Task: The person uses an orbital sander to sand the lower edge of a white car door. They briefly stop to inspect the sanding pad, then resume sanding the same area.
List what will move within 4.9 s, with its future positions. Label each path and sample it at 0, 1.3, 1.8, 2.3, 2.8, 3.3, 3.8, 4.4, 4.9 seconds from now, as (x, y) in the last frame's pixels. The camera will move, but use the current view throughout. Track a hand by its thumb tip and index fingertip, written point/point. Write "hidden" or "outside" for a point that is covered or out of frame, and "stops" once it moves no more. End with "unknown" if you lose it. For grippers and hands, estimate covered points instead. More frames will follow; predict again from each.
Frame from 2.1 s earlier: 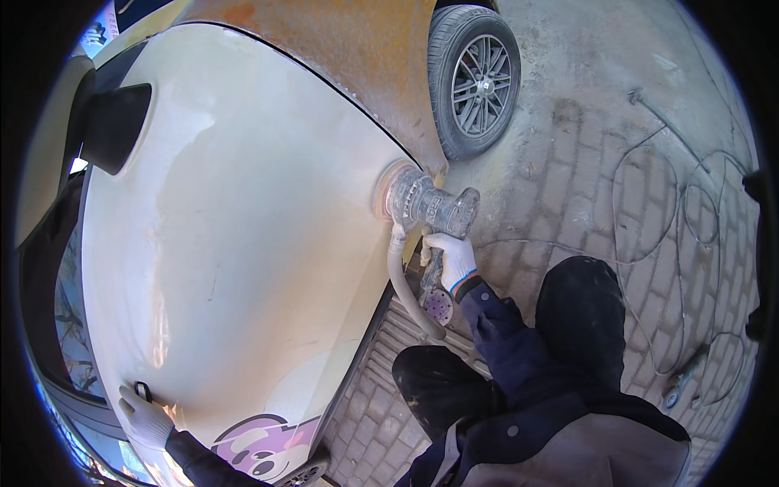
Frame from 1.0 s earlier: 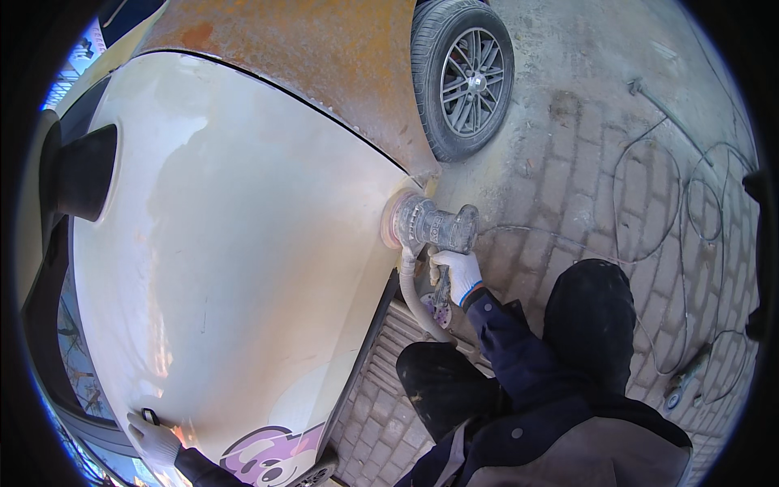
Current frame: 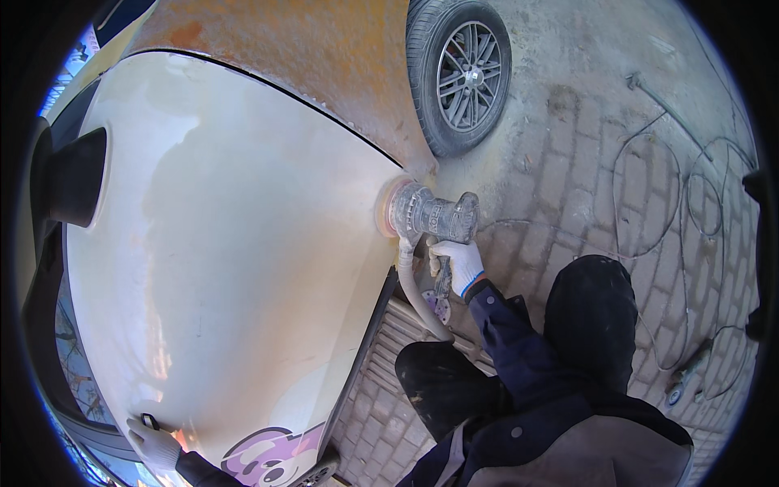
grey orbital sander with hose: (425, 214) (435, 220) (438, 218) (434, 229) (433, 238) (424, 251) (422, 257) (413, 250) (411, 258)
right hand: (436, 247)/(433, 244) (448, 246)/(440, 246) (449, 244)/(440, 243) (446, 253)/(437, 253) (444, 261)/(436, 262) (434, 276)/(429, 275) (429, 282)/(425, 281) (423, 282)/(420, 278) (421, 289)/(419, 284)

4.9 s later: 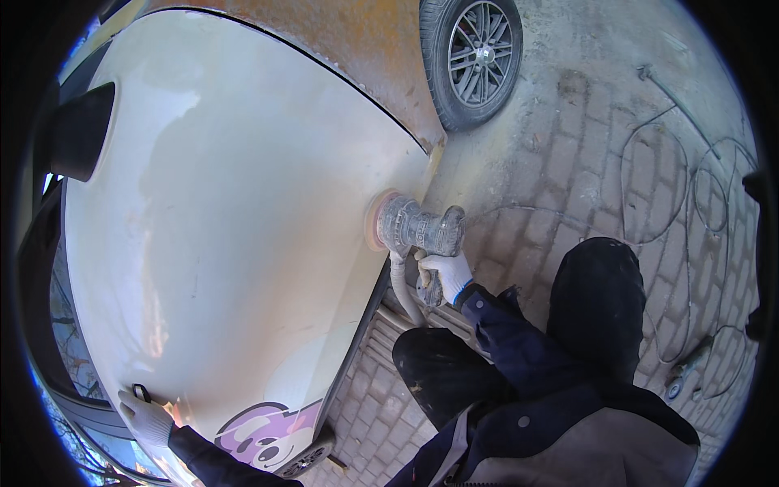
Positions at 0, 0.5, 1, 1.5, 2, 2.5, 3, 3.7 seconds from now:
grey orbital sander with hose: (414, 229) (424, 237) (429, 229) (425, 214) (426, 207) (432, 202) (435, 194) (438, 195)
left hand: (124, 394)/(130, 392) (120, 394)/(128, 388) (121, 396)/(127, 393) (122, 396)/(117, 399) (120, 402)/(121, 406) (125, 402)/(120, 404) (130, 398)/(122, 403) (129, 406)/(122, 411)
right hand: (423, 261)/(421, 256) (427, 262)/(425, 258) (434, 254)/(431, 252) (431, 244)/(426, 244) (435, 239)/(429, 236) (442, 236)/(436, 233) (445, 228)/(438, 224) (449, 228)/(442, 225)

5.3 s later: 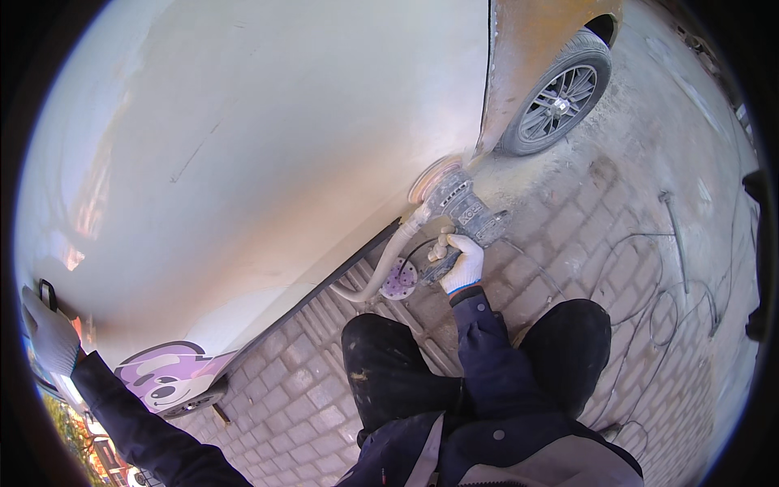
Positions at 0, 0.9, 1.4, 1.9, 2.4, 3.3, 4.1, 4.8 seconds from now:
grey orbital sander with hose: (458, 203) (460, 204) (441, 218) (438, 219) (428, 230) (418, 239) (422, 234) (466, 201)
right hand: (453, 237)/(448, 230) (455, 234)/(449, 229) (435, 250)/(431, 245) (429, 252)/(423, 247) (423, 261)/(416, 256) (415, 267)/(406, 264) (417, 262)/(409, 257) (458, 231)/(452, 226)

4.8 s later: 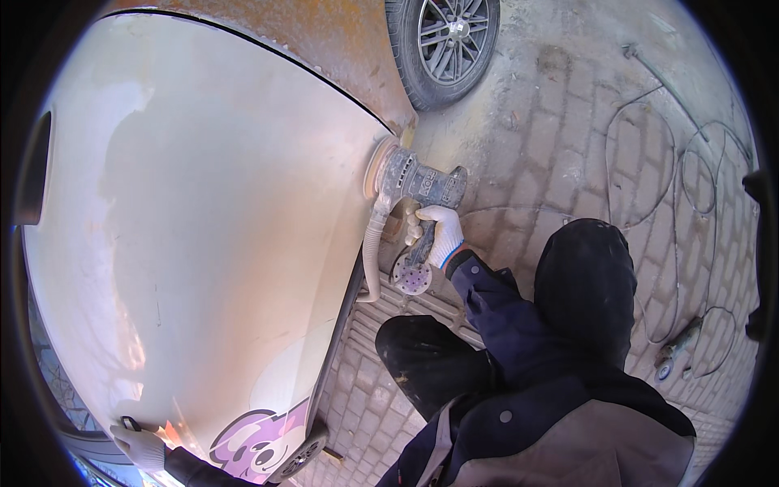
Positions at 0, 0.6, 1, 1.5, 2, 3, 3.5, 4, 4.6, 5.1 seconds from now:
grey orbital sander with hose: (414, 181) (406, 211) (409, 196) (406, 200) (414, 182) (414, 177) (419, 181) (419, 186) (416, 203) (430, 187)
right hand: (423, 213)/(414, 212) (415, 238)/(406, 238) (419, 226)/(410, 225) (418, 231)/(409, 230) (420, 213)/(412, 212) (424, 206)/(416, 207) (427, 208)/(418, 209) (425, 210)/(416, 212) (422, 228)/(416, 230) (437, 208)/(431, 210)

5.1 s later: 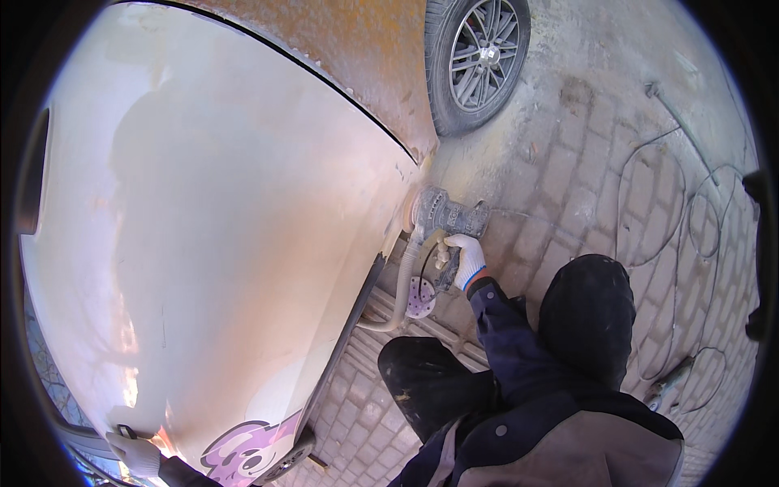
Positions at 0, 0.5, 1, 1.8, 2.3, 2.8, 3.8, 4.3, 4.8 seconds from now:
grey orbital sander with hose: (444, 215) (446, 210) (446, 199) (446, 197) (449, 197) (454, 192) (448, 212) (451, 198) (451, 200)
left hand: (107, 434)/(110, 432) (107, 434)/(110, 431) (107, 435)/(110, 436) (106, 435)/(110, 435) (106, 436)/(109, 437) (105, 436)/(108, 438) (106, 441)/(110, 442) (104, 444)/(107, 448) (104, 443)/(108, 440)
right hand: (449, 238)/(443, 239) (452, 233)/(443, 234) (453, 228)/(444, 229) (455, 225)/(448, 227) (457, 225)/(449, 227) (463, 220)/(454, 220) (461, 231)/(450, 233) (465, 220)/(455, 223) (458, 226)/(449, 228)

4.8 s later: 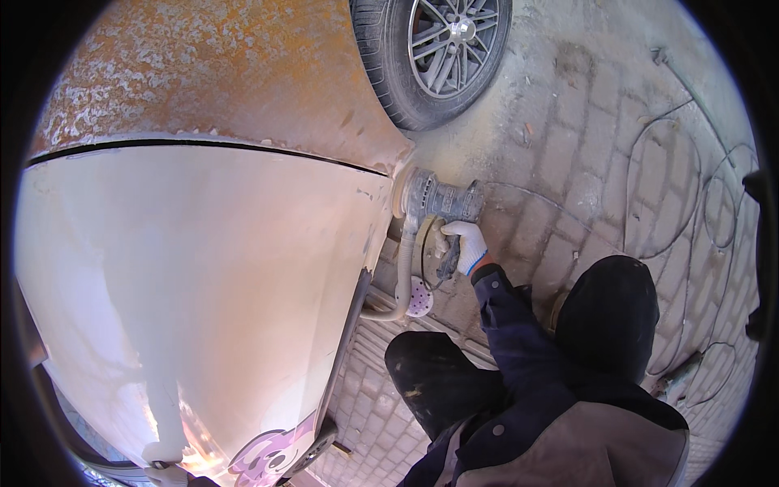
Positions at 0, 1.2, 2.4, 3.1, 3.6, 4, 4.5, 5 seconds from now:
grey orbital sander with hose: (437, 200) (423, 209) (422, 206) (428, 198) (425, 205) (426, 203) (424, 213) (423, 209)
right hand: (446, 227)/(437, 230) (433, 237)/(426, 239) (432, 236)/(426, 239) (435, 230)/(427, 231) (431, 236)/(424, 237) stops

